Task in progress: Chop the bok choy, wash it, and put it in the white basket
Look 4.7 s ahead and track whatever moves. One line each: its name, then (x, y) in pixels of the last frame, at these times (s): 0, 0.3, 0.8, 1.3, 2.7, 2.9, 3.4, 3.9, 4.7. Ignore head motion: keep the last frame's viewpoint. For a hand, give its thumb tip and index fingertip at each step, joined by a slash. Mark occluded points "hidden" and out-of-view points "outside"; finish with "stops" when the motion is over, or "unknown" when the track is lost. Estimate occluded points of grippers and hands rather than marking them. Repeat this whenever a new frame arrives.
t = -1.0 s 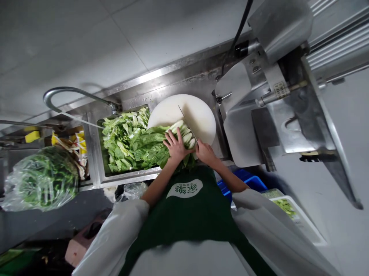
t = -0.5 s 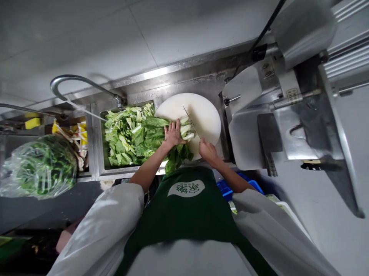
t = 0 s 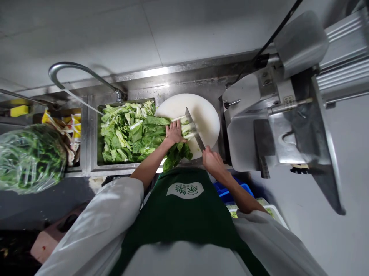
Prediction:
bunch of bok choy: (170, 138) (170, 138) (170, 137) (176, 133) (173, 137) (174, 136) (169, 135) (183, 125) hidden
black-handled steel cleaver: (193, 127) (191, 124) (188, 117) (196, 118) (188, 136) (185, 133) (182, 135) (188, 133) (223, 130)
left hand: (187, 141)/(178, 119) (187, 141)/(179, 120) (186, 141)/(179, 121) (193, 130)/(182, 111) (176, 140)/(164, 127) (179, 141)/(164, 130) (173, 144)/(157, 135) (133, 134)/(131, 134) unknown
right hand: (204, 152)/(205, 152) (202, 147)/(202, 145) (196, 134)/(197, 135) (205, 135)/(207, 136) (200, 149)/(202, 150) (195, 149)/(198, 149) (195, 149)/(197, 147) (201, 149)/(204, 150) (224, 150)/(223, 153)

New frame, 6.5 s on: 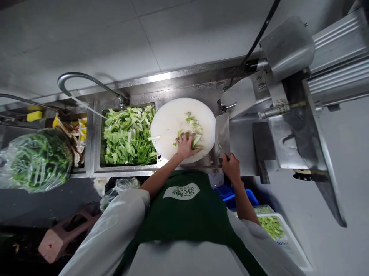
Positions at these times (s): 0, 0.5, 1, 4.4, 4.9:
bunch of bok choy: (191, 136) (166, 139) (130, 138) stops
black-handled steel cleaver: (223, 136) (218, 137) (218, 140) hidden (126, 138)
left hand: (196, 146)/(192, 134) (164, 141)/(162, 136) (180, 141)/(170, 131) (133, 222)/(137, 222) (118, 202)/(123, 197)

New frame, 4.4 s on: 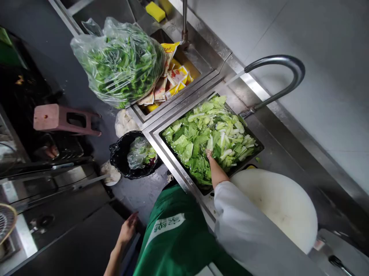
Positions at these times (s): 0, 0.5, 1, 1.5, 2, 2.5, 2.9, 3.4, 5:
black-handled steel cleaver: hidden (215, 149) (196, 139) (267, 213) (295, 260) (298, 246) (296, 256) (269, 220) (218, 96)
left hand: (139, 216)/(140, 215) (145, 184)/(149, 180) (200, 166)/(209, 157) (175, 136)/(178, 135) (169, 153)/(170, 150) (170, 163)/(171, 159) (171, 167)/(170, 163) (179, 162)/(178, 158) unknown

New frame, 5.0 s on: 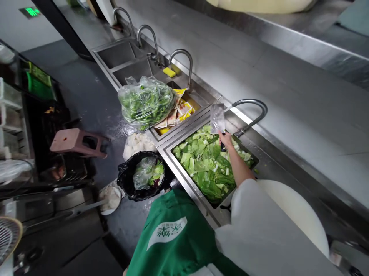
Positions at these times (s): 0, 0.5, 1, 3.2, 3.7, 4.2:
bunch of bok choy: (210, 163) (210, 163) (210, 163) hidden (208, 156) (210, 152)
black-handled steel cleaver: (218, 120) (222, 116) (229, 137) (274, 201) stops
right hand: (216, 129)/(219, 134) (225, 122)/(227, 127) (246, 152)/(248, 151) unknown

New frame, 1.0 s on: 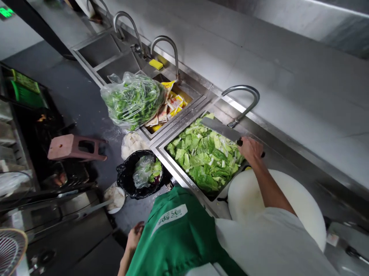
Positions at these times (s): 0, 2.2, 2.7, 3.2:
bunch of bok choy: (205, 155) hidden (204, 150) (205, 145)
black-handled steel cleaver: (221, 130) (269, 191) stops

